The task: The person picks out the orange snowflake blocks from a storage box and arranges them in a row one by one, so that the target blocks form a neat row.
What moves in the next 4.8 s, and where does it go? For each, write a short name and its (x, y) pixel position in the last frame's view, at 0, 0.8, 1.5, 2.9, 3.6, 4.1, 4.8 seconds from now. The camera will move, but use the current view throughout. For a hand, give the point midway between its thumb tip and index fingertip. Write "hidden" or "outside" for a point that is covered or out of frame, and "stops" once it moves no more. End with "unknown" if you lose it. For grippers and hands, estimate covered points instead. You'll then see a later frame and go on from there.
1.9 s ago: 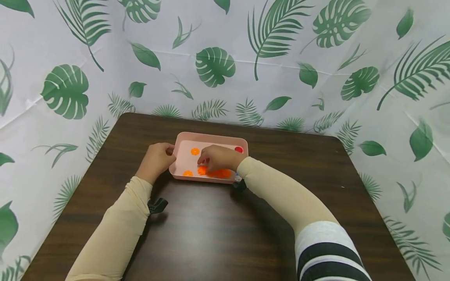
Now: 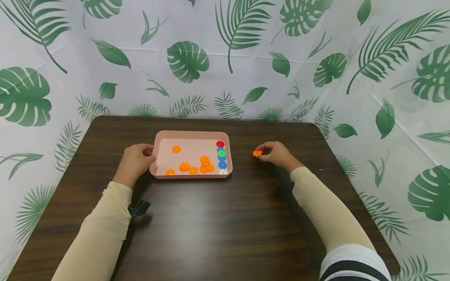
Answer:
orange snowflake block: (176, 149) (176, 149) (176, 149) (173, 151) (176, 151) (206, 132) (266, 151)
right hand: (260, 154) (258, 159) (232, 138) (179, 143) (179, 151) (211, 135) (269, 153)

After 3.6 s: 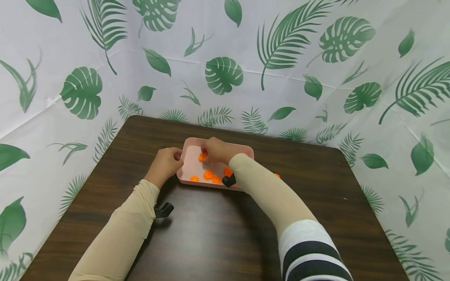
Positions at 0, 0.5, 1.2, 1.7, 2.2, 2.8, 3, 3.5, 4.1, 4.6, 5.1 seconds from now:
orange snowflake block: (202, 158) (234, 143) (291, 169) (288, 178) stops
orange snowflake block: (209, 175) (209, 175) (209, 175) (209, 175) (209, 175) (209, 175) (209, 175) (209, 175) (210, 175) (219, 162) (264, 153)
right hand: (205, 158) (238, 146) (293, 171) (291, 179) (293, 172) (252, 155) (233, 156) (211, 171) (211, 176) (221, 163) (264, 156)

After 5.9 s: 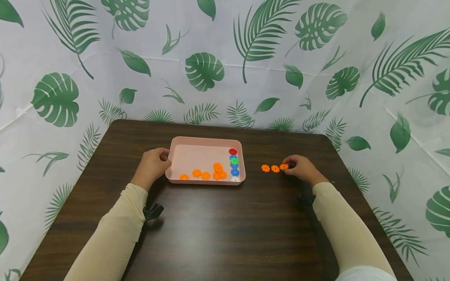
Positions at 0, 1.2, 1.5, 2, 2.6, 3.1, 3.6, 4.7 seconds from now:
orange snowflake block: (217, 166) (217, 166) (217, 166) (217, 167) (218, 165) (239, 154) (283, 157) (293, 169)
right hand: (286, 167) (248, 151) (225, 160) (219, 169) (222, 166) (241, 155) (285, 159) (296, 164)

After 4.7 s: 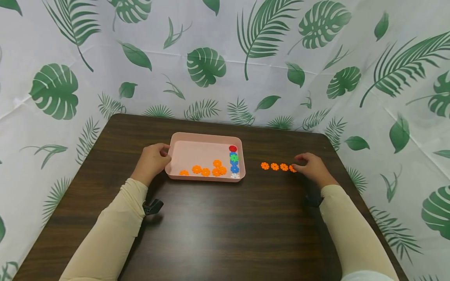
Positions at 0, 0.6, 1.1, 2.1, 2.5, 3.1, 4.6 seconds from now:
orange snowflake block: (217, 163) (217, 163) (217, 163) (217, 159) (233, 149) (288, 151) (302, 169)
right hand: (295, 162) (249, 147) (221, 159) (218, 161) (233, 151) (289, 153) (304, 164)

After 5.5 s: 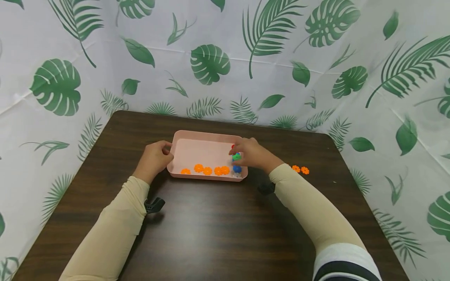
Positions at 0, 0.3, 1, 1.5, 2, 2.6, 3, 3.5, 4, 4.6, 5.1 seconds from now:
orange snowflake block: (225, 170) (225, 170) (226, 170) (239, 153) (268, 166) (271, 174) stops
right hand: (234, 160) (227, 170) (227, 170) (240, 155) (270, 168) (272, 175) (272, 171) (239, 158) (201, 166) stops

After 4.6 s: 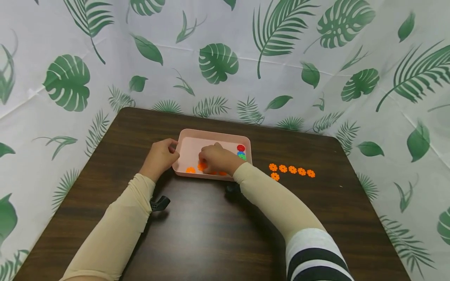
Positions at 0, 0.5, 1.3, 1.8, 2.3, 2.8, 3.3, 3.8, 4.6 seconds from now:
orange snowflake block: (202, 166) (204, 170) (203, 166) (203, 166) (203, 166) (205, 165) (239, 152) (282, 168) (286, 177)
right hand: (206, 167) (205, 168) (205, 168) (205, 167) (206, 167) (208, 166) (242, 154) (284, 169) (289, 178)

